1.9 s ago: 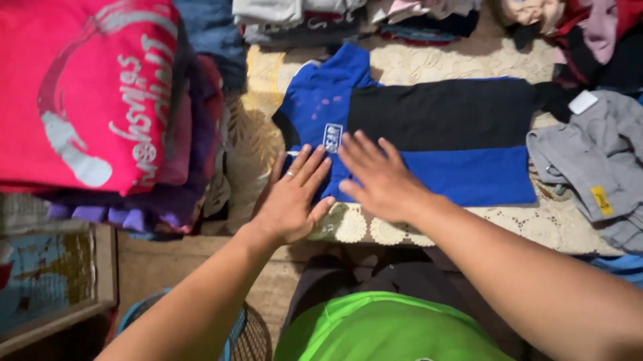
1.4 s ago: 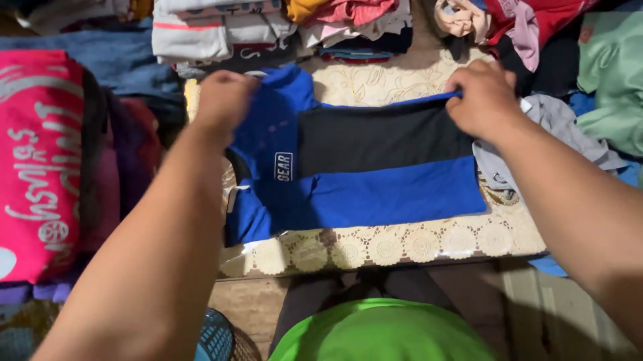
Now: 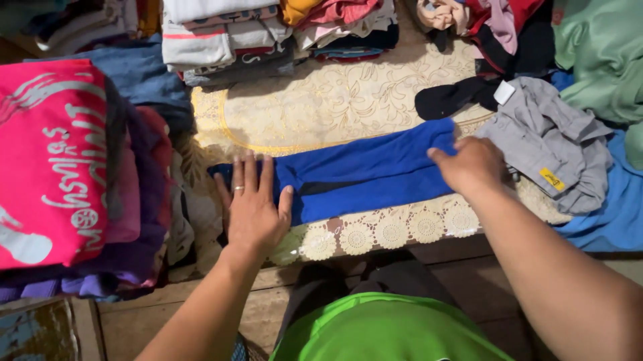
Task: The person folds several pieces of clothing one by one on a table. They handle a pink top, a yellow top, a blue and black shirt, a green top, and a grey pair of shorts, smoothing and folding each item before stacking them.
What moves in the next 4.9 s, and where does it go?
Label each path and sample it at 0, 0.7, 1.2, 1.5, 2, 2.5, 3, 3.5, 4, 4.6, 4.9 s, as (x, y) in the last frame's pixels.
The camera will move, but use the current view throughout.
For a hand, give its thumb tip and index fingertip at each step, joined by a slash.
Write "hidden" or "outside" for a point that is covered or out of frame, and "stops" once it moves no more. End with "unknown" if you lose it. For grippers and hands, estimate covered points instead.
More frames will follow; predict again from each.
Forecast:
blue and black shirt: (342, 180) (291, 184) (292, 184) (314, 180) (307, 184) (318, 179) (344, 150) (340, 64) outside outside outside
left hand: (292, 186)/(271, 153) (327, 148)/(321, 139) (329, 191)/(311, 153) (340, 183)/(316, 148) (246, 154)/(272, 172) (306, 170)/(288, 173) (351, 205)/(359, 179) (292, 39)/(298, 41) outside outside outside
right hand: (433, 153)/(459, 150) (344, 175)/(344, 153) (349, 169)/(366, 147) (375, 164)/(384, 156) (292, 192)/(302, 149) (323, 200)/(316, 156) (365, 117)/(338, 129) (377, 37)/(335, 42) outside outside outside

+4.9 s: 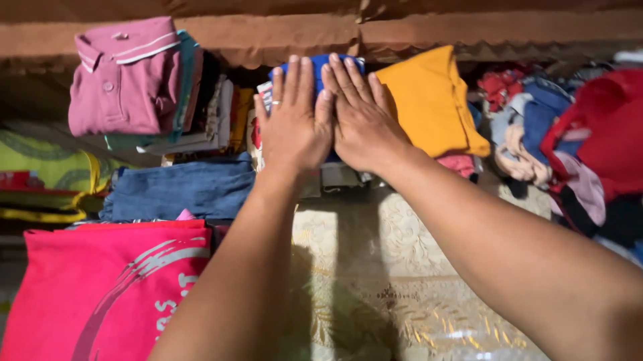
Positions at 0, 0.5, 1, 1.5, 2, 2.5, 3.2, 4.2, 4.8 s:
blue and black shirt: (318, 88) (336, 95) stops
left hand: (327, 93)/(301, 58) (473, 150)/(469, 126) outside outside (480, 356)/(495, 334) (416, 318)/(429, 300) outside outside/(478, 335) (354, 306)/(335, 292)
right hand: (331, 113)/(329, 64) outside outside outside outside outside (481, 290)/(468, 275) outside/(560, 317) outside/(567, 343)

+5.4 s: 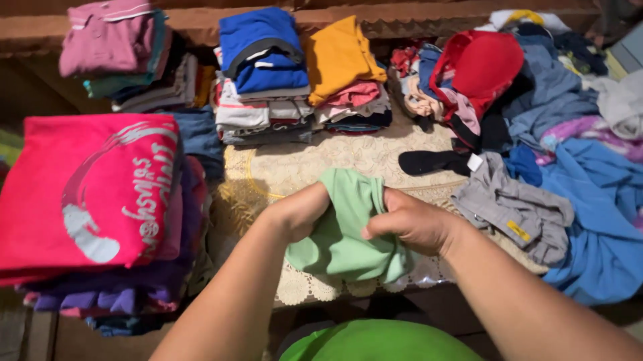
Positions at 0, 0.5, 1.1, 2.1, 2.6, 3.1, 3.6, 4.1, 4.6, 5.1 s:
light green top: (350, 229) (365, 222) (352, 223) (346, 193) (344, 209) (322, 195) (359, 206) (364, 183) (369, 118) (330, 220)
left hand: (349, 186)/(366, 198) (350, 178)/(342, 153) (326, 159)/(313, 160) (351, 174)/(356, 169) (341, 166)/(342, 160) (274, 115)/(265, 122) (335, 145)/(343, 138) (364, 112)/(383, 129) (257, 81)/(270, 84) (265, 220)/(263, 215)
right hand: (370, 231)/(345, 211) (407, 190)/(397, 185) (430, 186)/(423, 180) (382, 156)/(351, 159) (380, 210)/(364, 180) (412, 160)/(394, 156) (423, 182)/(405, 168) (385, 157)/(377, 130) (497, 77)/(476, 83) (400, 184)/(396, 178)

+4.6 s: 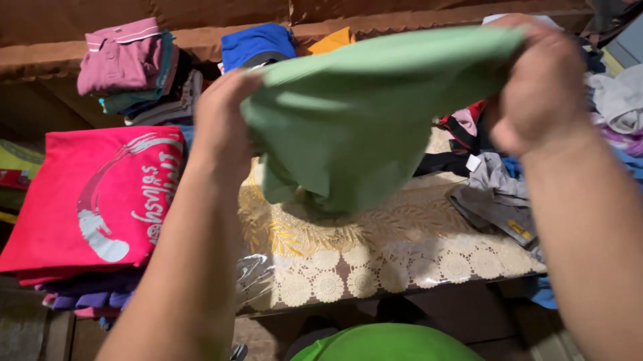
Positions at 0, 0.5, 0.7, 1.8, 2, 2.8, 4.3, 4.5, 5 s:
light green top: (357, 115) (330, 221) (339, 217) (346, 227) (351, 222) (326, 113) (349, 151) (344, 110) (354, 215)
left hand: (249, 87)/(262, 90) (266, 223)/(264, 218) (280, 187)/(257, 182) (254, 191)/(257, 186) (269, 197)/(259, 197) (170, 107)/(169, 96) (269, 96)/(257, 99) (233, 63)/(222, 70) (301, 327)/(296, 311)
right hand: (476, 69)/(456, 76) (398, 183)/(394, 177) (402, 171)/(413, 161) (423, 199)/(426, 197) (420, 192)/(421, 192) (504, 68)/(480, 49) (448, 91)/(444, 85) (495, 45)/(488, 39) (450, 257)/(440, 250)

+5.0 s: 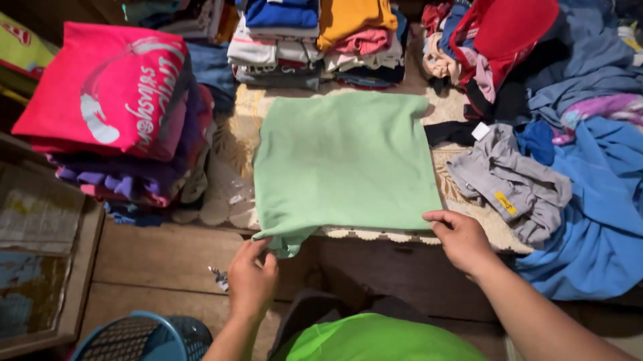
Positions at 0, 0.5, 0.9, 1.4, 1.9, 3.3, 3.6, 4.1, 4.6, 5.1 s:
light green top: (344, 165) (348, 176) (342, 161) (333, 91) (332, 176) (327, 170) (342, 172) (334, 157) (337, 150) (344, 158)
left hand: (270, 254)/(269, 240) (241, 194)/(239, 194) (264, 176)/(263, 175) (242, 30)/(242, 49) (253, 187)/(251, 199) (267, 147)/(268, 138) (286, 149)/(286, 138) (264, 141)/(268, 125) (283, 183)/(277, 158) (290, 102)/(293, 108)
right hand: (432, 227)/(424, 219) (444, 205)/(444, 198) (422, 182)/(423, 178) (464, 60)/(462, 63) (419, 194)/(419, 199) (325, 152)/(322, 145) (312, 164)/(308, 155) (318, 155)/(319, 140) (309, 182)/(303, 162) (418, 128)/(418, 125)

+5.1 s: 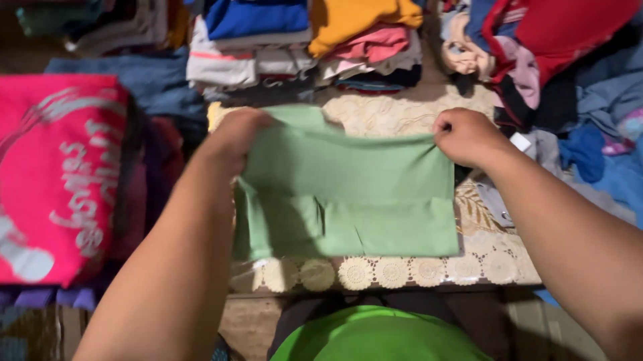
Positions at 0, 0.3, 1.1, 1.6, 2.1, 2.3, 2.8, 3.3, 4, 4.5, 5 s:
light green top: (347, 189) (348, 178) (356, 211) (359, 227) (325, 237) (325, 236) (352, 226) (304, 241) (314, 229) outside outside
left hand: (269, 125)/(273, 127) (273, 109)/(279, 114) (291, 195)/(269, 162) (310, 234)/(292, 196) (328, 218)/(304, 202) (369, 258)/(365, 218) (303, 229)/(288, 206) (280, 229)/(279, 232) (284, 210)/(317, 202) outside outside
right hand: (437, 139)/(435, 133) (432, 141)/(432, 130) (438, 211)/(453, 227) (443, 207)/(449, 184) (389, 230)/(386, 212) (384, 241)/(390, 208) (401, 217)/(409, 201) (313, 234)/(331, 210) (348, 233)/(364, 194) outside outside

